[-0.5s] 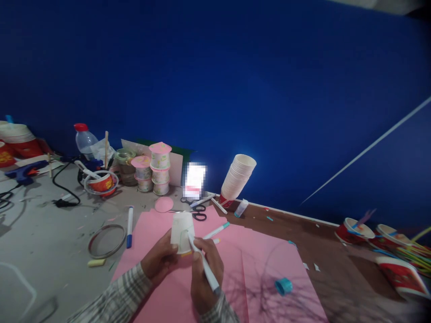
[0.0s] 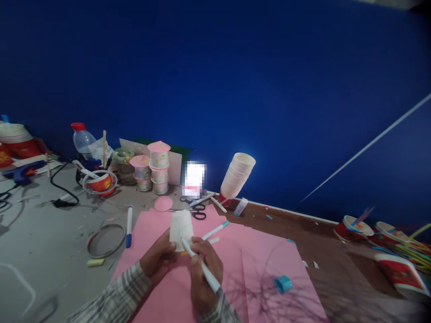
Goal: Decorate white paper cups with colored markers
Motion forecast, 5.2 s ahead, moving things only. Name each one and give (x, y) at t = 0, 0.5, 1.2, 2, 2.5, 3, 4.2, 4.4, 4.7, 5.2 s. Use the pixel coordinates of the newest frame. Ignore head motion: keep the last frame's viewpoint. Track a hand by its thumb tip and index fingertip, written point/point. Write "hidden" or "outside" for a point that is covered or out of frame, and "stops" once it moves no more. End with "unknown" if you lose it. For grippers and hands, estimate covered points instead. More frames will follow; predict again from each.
white marker with grey-blue end: (203, 266) (204, 265) (208, 258) (209, 258) (206, 262) (212, 257) (215, 252) (214, 250) (214, 254) (218, 253)
right hand: (196, 255)/(191, 250) (196, 253)/(191, 248) (201, 248)/(196, 242) (203, 248)/(198, 241) (199, 251)/(193, 248) (206, 247)/(199, 242) (211, 242)/(203, 239) (211, 242)/(202, 239) (210, 244)/(202, 241) (214, 243)/(205, 242)

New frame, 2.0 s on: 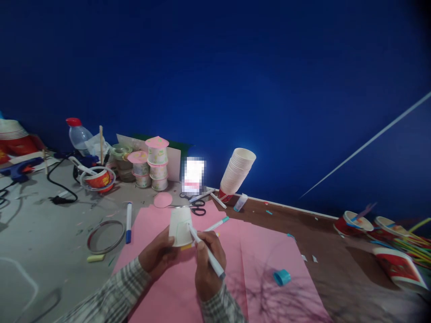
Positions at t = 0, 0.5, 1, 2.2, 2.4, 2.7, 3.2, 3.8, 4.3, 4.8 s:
white marker with grey-blue end: (208, 253) (205, 257) (211, 252) (214, 247) (213, 246) (213, 249) (217, 249) (212, 251) stops
left hand: (174, 238)/(182, 231) (173, 237)/(180, 230) (173, 237)/(181, 229) (170, 235)/(180, 230) (169, 235)/(179, 233) (167, 234)/(177, 240) (166, 233)/(180, 231) (167, 235)/(176, 239) (168, 233)/(176, 236) (171, 235)/(179, 234)
right hand: (202, 243)/(197, 237) (198, 247)/(192, 244) (205, 242)/(198, 238) (210, 238)/(202, 235) (210, 237)/(201, 235) (209, 239)/(201, 237) (213, 239)/(204, 238) (208, 240)/(199, 238) (208, 242)/(198, 240) (205, 239)/(198, 236)

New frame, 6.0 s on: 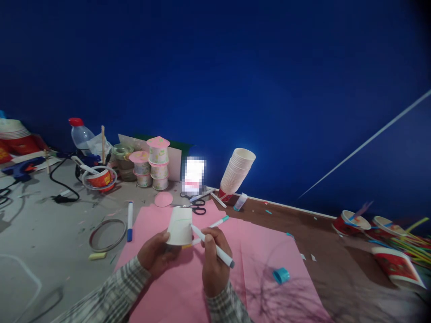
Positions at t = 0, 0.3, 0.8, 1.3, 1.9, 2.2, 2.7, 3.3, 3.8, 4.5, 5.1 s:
white marker with grey-blue end: (213, 247) (206, 260) (215, 244) (212, 252) (214, 246) (211, 251) (213, 245) (216, 245) (213, 243) (214, 246) (216, 246)
right hand: (209, 236)/(201, 236) (202, 245)/(193, 249) (212, 234)/(203, 234) (208, 240)/(198, 243) (210, 235)/(201, 236) (207, 239)/(197, 243) (210, 235)/(200, 238) (212, 234)/(202, 238) (209, 233)/(200, 235) (211, 236)/(201, 238) (212, 235)/(203, 234)

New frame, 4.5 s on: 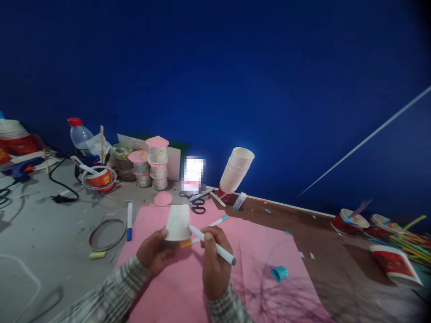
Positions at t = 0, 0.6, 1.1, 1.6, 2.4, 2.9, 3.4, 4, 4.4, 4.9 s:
left hand: (167, 230)/(179, 229) (166, 231)/(181, 230) (164, 232)/(180, 235) (162, 231)/(181, 232) (161, 231)/(179, 234) (161, 230)/(181, 229) (164, 232)/(179, 238) (165, 232)/(180, 238) (163, 229)/(176, 231) (168, 233)/(180, 236)

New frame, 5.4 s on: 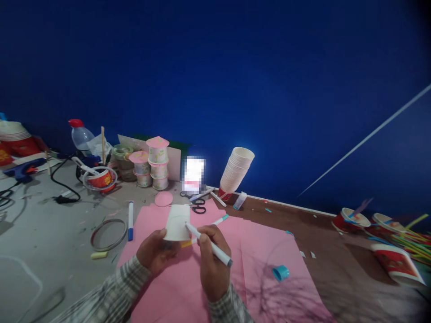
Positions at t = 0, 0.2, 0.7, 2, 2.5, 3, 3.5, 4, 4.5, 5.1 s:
left hand: (166, 229)/(175, 238) (168, 231)/(177, 239) (165, 229)/(175, 233) (169, 230)/(177, 233) (167, 229)/(177, 235) (174, 235)/(182, 233) (167, 227)/(174, 234) (168, 230)/(179, 234) (166, 227)/(176, 234) (173, 233)/(181, 231)

